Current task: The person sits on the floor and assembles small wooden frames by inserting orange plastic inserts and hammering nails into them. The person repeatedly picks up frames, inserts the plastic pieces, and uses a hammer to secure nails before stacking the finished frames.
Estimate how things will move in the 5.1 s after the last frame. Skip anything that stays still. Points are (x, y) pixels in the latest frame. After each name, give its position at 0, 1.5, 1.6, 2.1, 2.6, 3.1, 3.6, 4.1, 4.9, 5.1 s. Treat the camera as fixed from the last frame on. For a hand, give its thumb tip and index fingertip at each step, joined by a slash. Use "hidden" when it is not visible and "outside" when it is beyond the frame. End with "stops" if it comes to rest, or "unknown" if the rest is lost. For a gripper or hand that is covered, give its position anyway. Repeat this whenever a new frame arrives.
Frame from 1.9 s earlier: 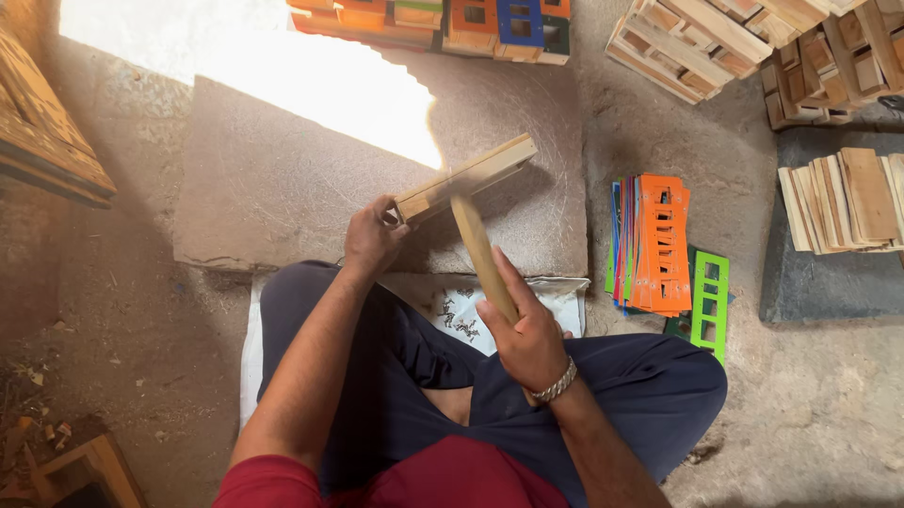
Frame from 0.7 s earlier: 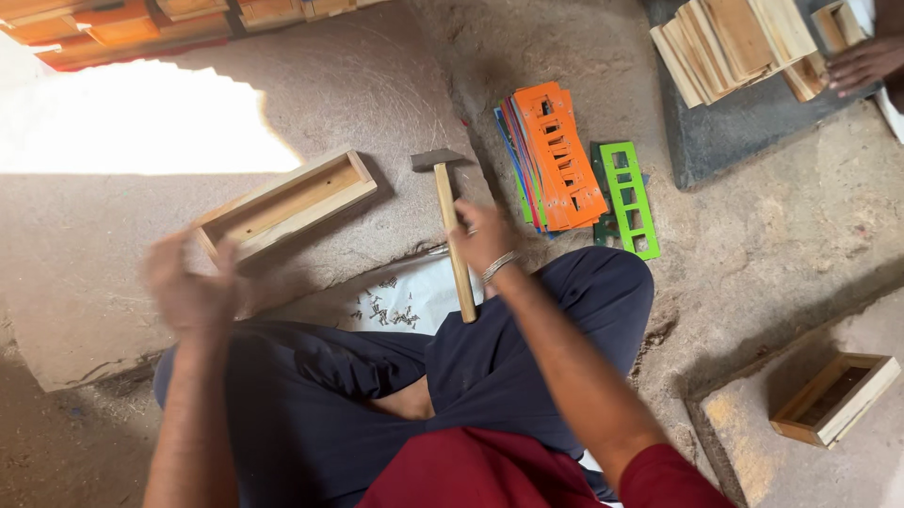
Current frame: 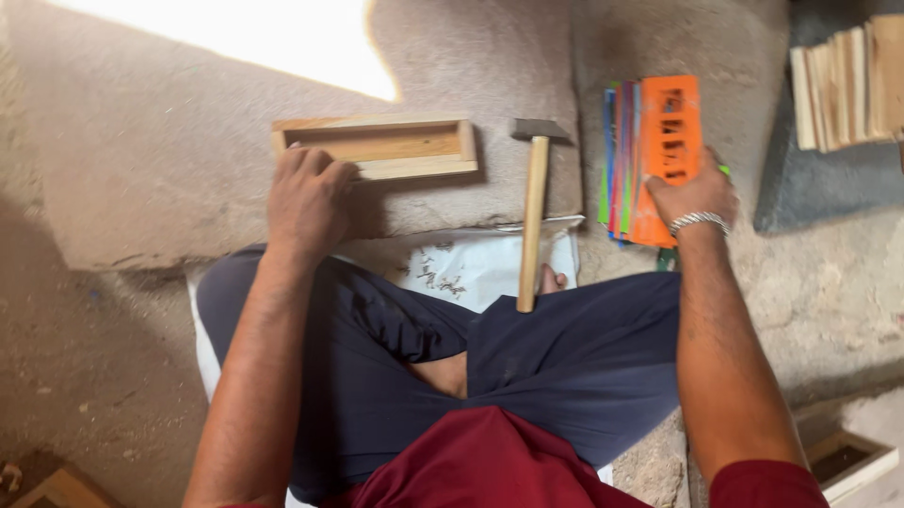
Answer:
rectangular wooden box frame: (376, 148) (371, 147) (373, 139) (373, 121) stops
orange plastic plate with cutouts: (670, 155) (370, 143) (372, 135) (372, 114) stops
left hand: (343, 183)/(351, 173) (282, 186)/(263, 94) (289, 176)/(273, 110) (325, 168)/(246, 59) (330, 162)/(299, 142) (399, 261)/(408, 255) (459, 257)/(450, 252) (468, 230)/(465, 222) (439, 66)/(445, 62) (445, 66)/(447, 63)
right hand: (650, 183)/(711, 148) (459, 174)/(427, 88) (449, 160)/(428, 75) (450, 154)/(455, 45) (442, 157)/(480, 68) (502, 247)/(553, 191) (515, 267)/(550, 232) (518, 259)/(543, 231) (509, 243)/(518, 217) (522, 229)/(519, 210)

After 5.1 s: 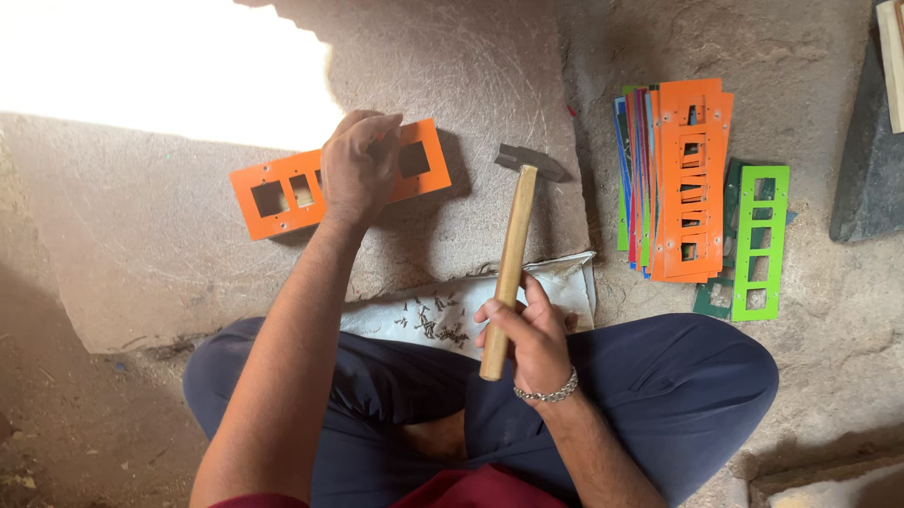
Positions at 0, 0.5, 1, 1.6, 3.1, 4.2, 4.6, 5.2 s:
wooden-handled hammer: (514, 251) (519, 253) (470, 207) (454, 200) (449, 197) (478, 152) (489, 248) (509, 266)
left hand: (394, 128)/(398, 123) (400, 136)/(402, 134) (393, 134)/(391, 117) (390, 137)/(354, 108) (386, 135)/(347, 98) (350, 143)/(327, 103) (349, 138)/(324, 96) (283, 246)/(228, 154)
right hand: (493, 303)/(497, 272) (516, 290)/(507, 265) (470, 292)/(498, 235) (461, 277)/(476, 218) (464, 273)/(475, 218) (448, 259)/(464, 212) (473, 321)/(503, 263) (493, 313)/(514, 263)

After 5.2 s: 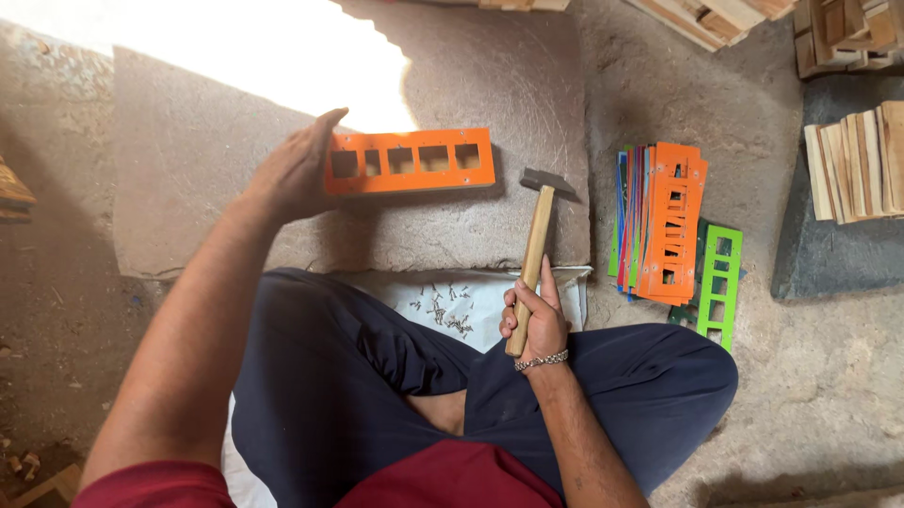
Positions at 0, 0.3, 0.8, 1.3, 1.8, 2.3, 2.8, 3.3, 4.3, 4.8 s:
wooden-handled hammer: (534, 254) (534, 256) (538, 260) (535, 260) (532, 252) (525, 249) (508, 250) (400, 188) (390, 173) (493, 96)
left hand: (358, 196)/(338, 110) (363, 210)/(349, 111) (451, 296)/(453, 283) (454, 307)/(456, 302) (369, 182)/(369, 178) (341, 131)/(343, 134) (346, 137)/(345, 138) (342, 134)/(338, 127) (332, 137)/(300, 105) (305, 148)/(285, 110)
right hand: (521, 284)/(538, 252) (516, 284)/(516, 273) (523, 288)/(520, 276) (519, 287)/(517, 272) (517, 283)/(515, 266) (520, 274)/(510, 259) (489, 286)/(524, 244) (404, 249)/(415, 200) (403, 236)/(408, 186) (452, 170)/(510, 109)

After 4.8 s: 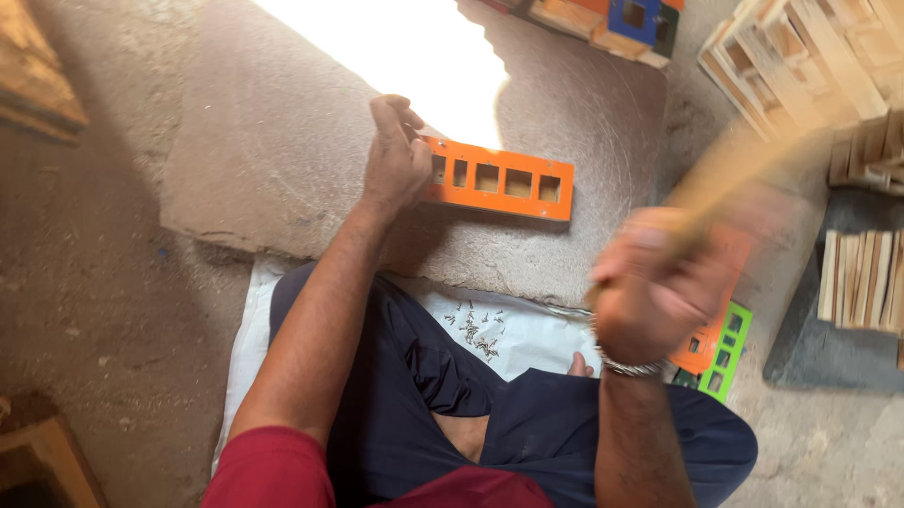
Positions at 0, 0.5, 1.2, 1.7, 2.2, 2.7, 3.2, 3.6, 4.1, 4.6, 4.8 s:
wooden-handled hammer: (713, 183) (620, 164) (473, 203) (477, 195) (499, 207) (598, 330) (605, 331) (606, 335) (602, 313) (553, 291) (591, 285)
rectangular wooden box frame: (486, 185) (485, 183) (487, 183) (486, 185) (487, 184) (485, 176) (463, 208) (474, 197) (473, 209) (479, 206) (481, 191)
orange plastic plate with cutouts: (486, 179) (484, 177) (487, 177) (485, 179) (487, 179) (490, 171) (471, 204) (475, 223) (474, 233) (479, 228) (483, 213)
left hand: (408, 145)/(402, 102) (407, 142)/(405, 118) (406, 140)/(402, 115) (406, 139)/(400, 112) (412, 136)/(406, 114) (488, 200)/(487, 141) (504, 223)/(531, 170) (505, 227)/(520, 204) (510, 265)/(489, 224) (507, 261)/(495, 223) (517, 253)/(522, 188)
right hand: (637, 239)/(722, 200) (557, 244)/(613, 204) (496, 235)/(522, 196) (477, 256)/(497, 205) (491, 274)/(515, 228) (571, 355)/(606, 322) (582, 350)/(616, 320) (582, 352)/(616, 322) (584, 383)/(620, 340) (540, 343)/(568, 296) (553, 309)/(588, 261)

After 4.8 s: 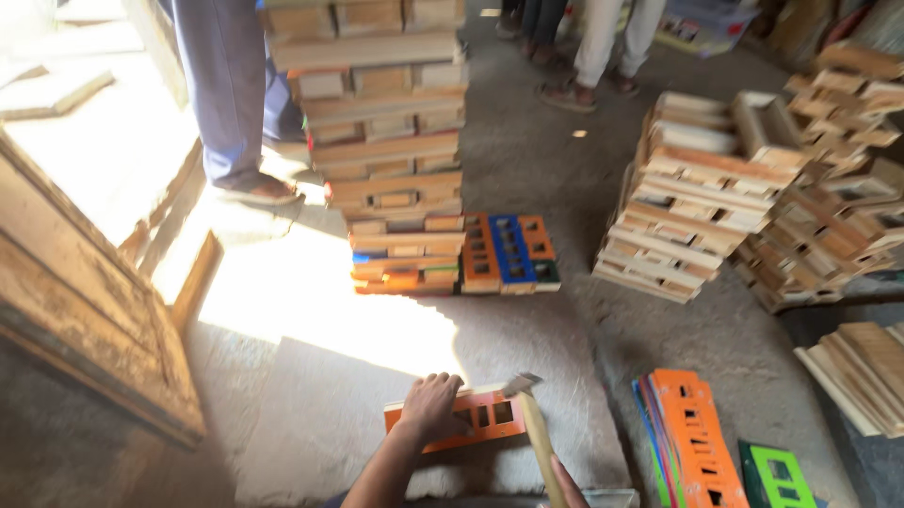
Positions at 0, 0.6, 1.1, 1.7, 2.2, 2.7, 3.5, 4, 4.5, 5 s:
wooden-handled hammer: (541, 444) (540, 463) (562, 464) (565, 467) (563, 459) (558, 460) (511, 413) stops
rectangular wooden box frame: (456, 406) (434, 420) stops
orange plastic plate with cutouts: (458, 421) (436, 409) stops
left hand: (469, 433)/(458, 387) outside/(525, 475) (544, 493)/(538, 476) (477, 403)/(477, 401) (485, 376)/(482, 380) (484, 379)/(478, 386) (477, 379)/(461, 357) (475, 378)/(457, 355) (475, 379)/(454, 351) (470, 380)/(448, 347)
right hand: (521, 477)/(529, 425) (529, 487)/(544, 435) (546, 492)/(566, 451) (550, 491)/(572, 459) (550, 483)/(571, 455) (544, 486)/(566, 453) (514, 462)/(523, 419) (514, 461)/(521, 417) (514, 460)/(522, 415) (514, 454)/(526, 409)

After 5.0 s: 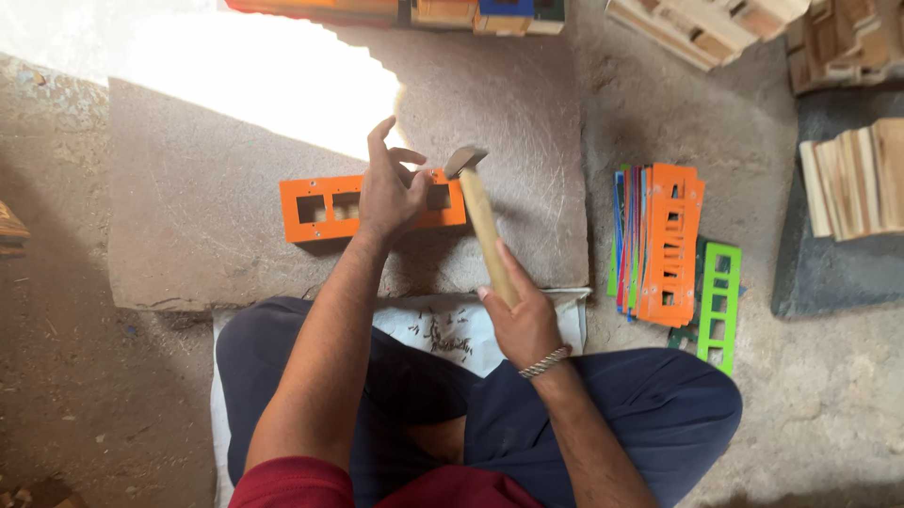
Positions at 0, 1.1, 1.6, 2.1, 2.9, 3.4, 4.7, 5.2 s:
wooden-handled hammer: (486, 230) (493, 253) (528, 305) (531, 310) (519, 299) (513, 296) (347, 234) (347, 226)
left hand: (423, 175)/(390, 124) (403, 172)/(391, 133) (466, 339)/(476, 316) (479, 359)/(475, 340) (426, 291)/(420, 287) (287, 184)/(296, 177) (297, 188)/(271, 155) (296, 187)/(250, 148)
right hand: (480, 285)/(503, 231) (485, 313)/(511, 269) (512, 323)/(533, 288) (514, 325)/(536, 290) (502, 324)/(520, 288) (500, 318)/(514, 282) (370, 288)/(361, 234) (373, 284)/(363, 231)

